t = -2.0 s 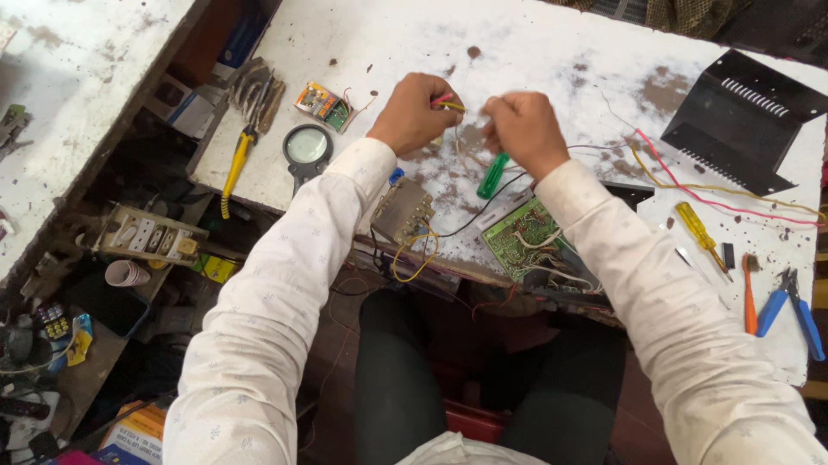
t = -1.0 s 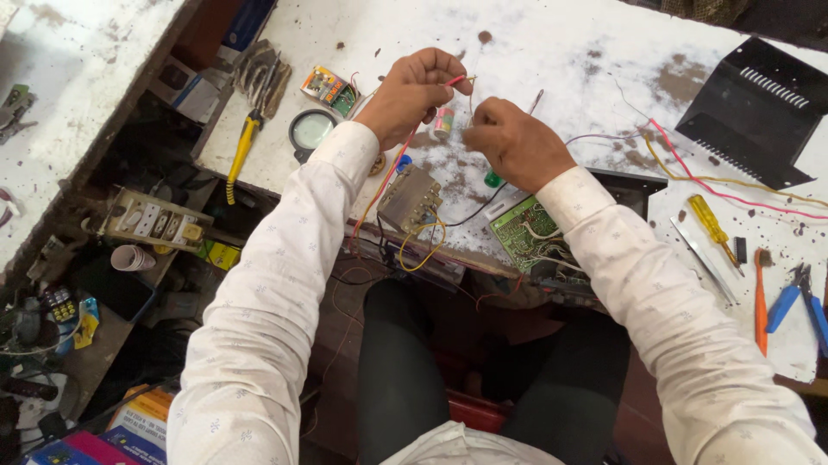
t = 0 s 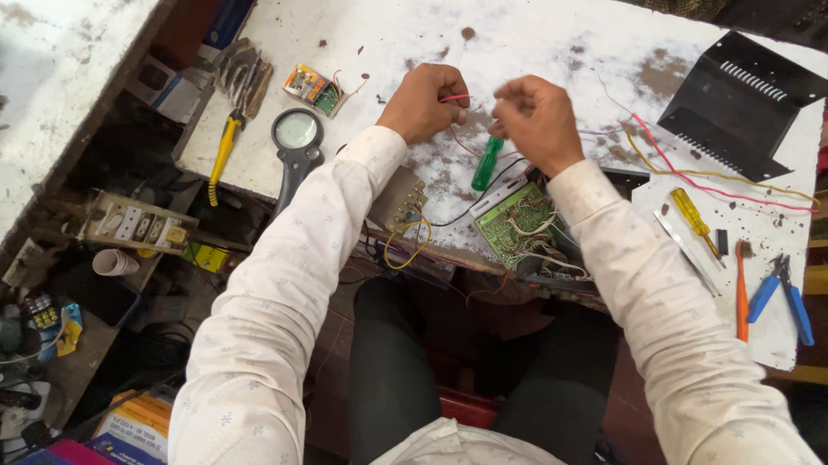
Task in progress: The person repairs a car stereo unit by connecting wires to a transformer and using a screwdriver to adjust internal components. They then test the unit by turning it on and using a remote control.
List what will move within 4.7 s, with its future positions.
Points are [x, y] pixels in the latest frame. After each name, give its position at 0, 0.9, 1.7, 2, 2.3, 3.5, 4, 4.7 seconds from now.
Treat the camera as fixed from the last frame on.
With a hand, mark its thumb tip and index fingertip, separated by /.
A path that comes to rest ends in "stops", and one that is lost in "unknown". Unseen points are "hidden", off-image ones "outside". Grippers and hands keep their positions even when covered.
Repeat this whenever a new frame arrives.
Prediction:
red wire: [454, 98] [454, 103] [462, 109] [463, 113] [463, 112] [456, 104] [455, 100] [421, 159]
left hand: [460, 116]/[459, 105] [459, 119]/[459, 111] [463, 119]/[460, 116] [463, 118]/[461, 123] [463, 118]/[463, 122] [452, 107]/[459, 102] [449, 104]/[450, 93] [332, 141]/[329, 129]
right hand: [502, 104]/[498, 100] [482, 113]/[484, 110] [481, 110]/[481, 106] [479, 111]/[479, 103] [481, 109]/[481, 113] [484, 111]/[481, 96] [475, 97]/[469, 110] [467, 113]/[475, 122]

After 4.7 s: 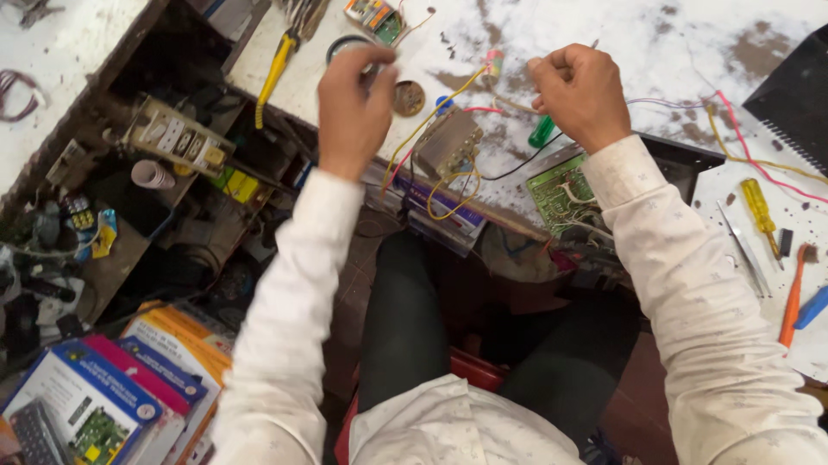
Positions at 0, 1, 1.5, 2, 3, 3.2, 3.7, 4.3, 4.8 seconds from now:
black car stereo unit: [647, 196] [647, 196] [647, 196] [647, 196] [647, 196] [647, 196] [636, 234] [643, 234] [635, 237]
metal transformer: [446, 143] [448, 144] [451, 140] [429, 141] [425, 159] stops
red wire: [476, 110] [474, 101] [479, 89] [472, 95] hidden hidden hidden hidden hidden
yellow wire: [433, 115] [430, 101] [444, 100] [443, 86] hidden hidden hidden hidden hidden
left hand: [391, 74]/[390, 60] [381, 179]/[382, 179] [401, 172]/[396, 173] [385, 171]/[378, 168] [543, 251]/[536, 243] [548, 267]/[547, 261] [594, 283]/[605, 260] [621, 277]/[631, 266] [624, 302]/[638, 282]
right hand: [535, 64]/[541, 77] [424, 173]/[514, 96] [429, 170]/[500, 129] [409, 182]/[490, 110] [679, 328]/[695, 327] [695, 328]/[712, 329] [611, 295]/[582, 287] [635, 299]/[595, 289] [607, 288]/[579, 287]

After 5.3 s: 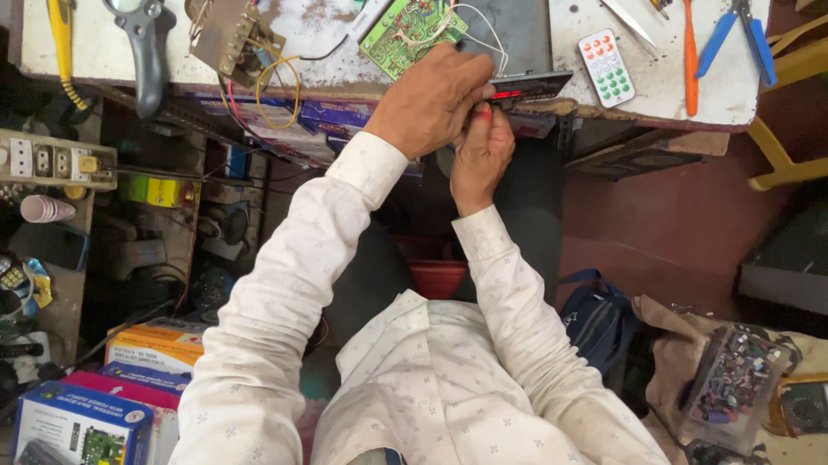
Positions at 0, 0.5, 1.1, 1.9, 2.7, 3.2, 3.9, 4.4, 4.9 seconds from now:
black car stereo unit: [499, 34] [492, 34] [488, 19] [496, 32] [493, 32] [494, 27] [491, 22] [488, 20] [487, 17]
yellow screwdriver: [657, 6] [657, 6] outside [579, 103] [529, 104] [526, 98] [523, 95] [518, 95] [506, 95]
left hand: [488, 93]/[475, 83] [486, 96]/[484, 75] [469, 112]/[482, 121] [478, 104]/[492, 112] [479, 101]/[488, 106] [484, 98]/[496, 106] [484, 100]/[500, 100] [480, 96]/[494, 96] [480, 97]/[485, 96]
right hand: [484, 106]/[466, 103] [489, 114]/[464, 109] outside [571, 107]/[558, 76] [523, 121]/[524, 103] [541, 100]/[543, 89] [538, 106]/[534, 95] [536, 110]/[520, 93] [528, 111]/[532, 100]

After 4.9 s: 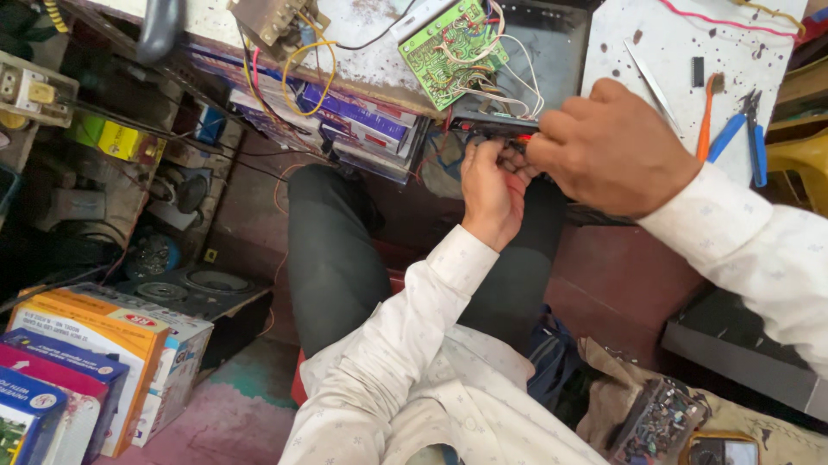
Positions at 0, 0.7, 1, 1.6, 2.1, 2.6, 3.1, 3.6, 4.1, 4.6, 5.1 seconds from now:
black car stereo unit: [524, 67] [526, 69] [523, 73] [526, 72] [524, 73] [522, 77] [519, 75] [561, 48] outside outside outside
yellow screwdriver: [524, 143] hidden hidden hidden hidden [571, 215] [719, 128] [692, 65] stops
silver tweezers: [651, 85] [651, 85] [651, 85] [651, 85] [651, 85] [651, 85] [651, 85] [657, 87] outside outside outside
left hand: [497, 137]/[502, 138] [497, 142]/[502, 145] [495, 142]/[500, 148] [497, 143]/[501, 150] [495, 135]/[507, 139] [470, 169]/[476, 159] [495, 156]/[524, 137] [533, 110]/[569, 64] outside outside outside
right hand: [550, 168]/[558, 160] [546, 162]/[562, 154] [545, 159]/[559, 151] [548, 155]/[566, 144] [543, 162]/[553, 155] [567, 218]/[568, 215] [701, 131]/[720, 111] [661, 105]/[673, 106] outside [645, 5]/outside outside

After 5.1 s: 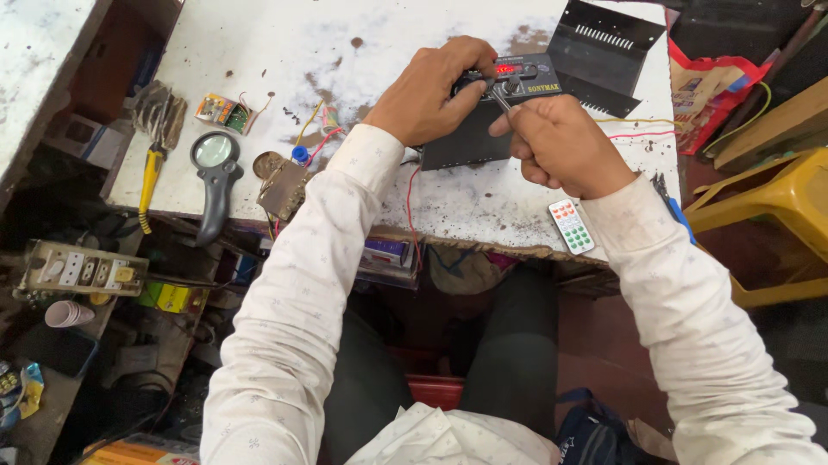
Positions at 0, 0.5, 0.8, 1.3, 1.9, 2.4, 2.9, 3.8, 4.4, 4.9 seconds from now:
silver tweezers: [503, 105] [494, 101] [493, 98] [486, 101] [522, 99] [520, 97] [513, 95] [509, 89] [485, 105] [476, 103]
left hand: [478, 87]/[489, 61] [478, 89]/[488, 69] [485, 88]/[478, 75] [492, 81]/[483, 74] [489, 63]/[483, 58] [501, 79]/[509, 68] [504, 84]/[506, 76] [502, 70]/[502, 55] [401, 4]/[409, 2] [460, 84]/[462, 72]
right hand: [514, 111]/[497, 136] [507, 114]/[496, 136] [491, 103]/[489, 121] [480, 112]/[488, 120] [523, 110]/[520, 135] [525, 108]/[525, 143] [519, 105]/[520, 139] [504, 103]/[506, 119] [486, 118]/[492, 138] [483, 113]/[491, 151]

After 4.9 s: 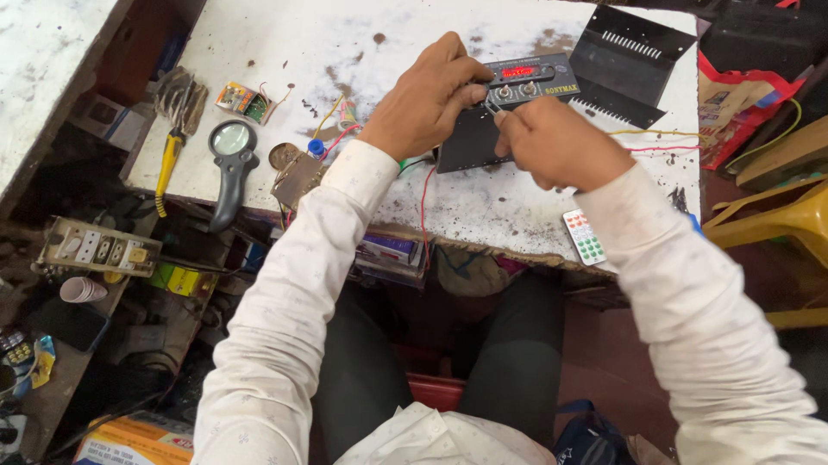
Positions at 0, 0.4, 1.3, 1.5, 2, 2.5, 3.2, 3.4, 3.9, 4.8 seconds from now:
black car stereo unit: [498, 111] [496, 113] [499, 105] [503, 105] [502, 103] [504, 116] [507, 111] [504, 115] [494, 204] [490, 196]
silver tweezers: [493, 108] [491, 109] [489, 114] [520, 101] [604, 66] [593, 87] [587, 86] [588, 90] [574, 228] [627, 233]
left hand: [477, 89]/[481, 76] [480, 91]/[476, 80] [484, 103]/[480, 85] [486, 106]/[486, 86] [471, 70]/[472, 60] [458, 88]/[458, 81] [489, 110]/[484, 102] [493, 122]/[487, 109] [447, 245]/[436, 234] [590, 175]/[604, 168]
right hand: [499, 119]/[505, 157] [498, 120]/[528, 153] [498, 120]/[507, 147] [492, 122]/[488, 142] [586, 72]/[581, 86] [566, 88]/[569, 95] [565, 86]/[569, 98] [563, 92]/[569, 105] [538, 241]/[553, 233] [622, 240]/[633, 228]

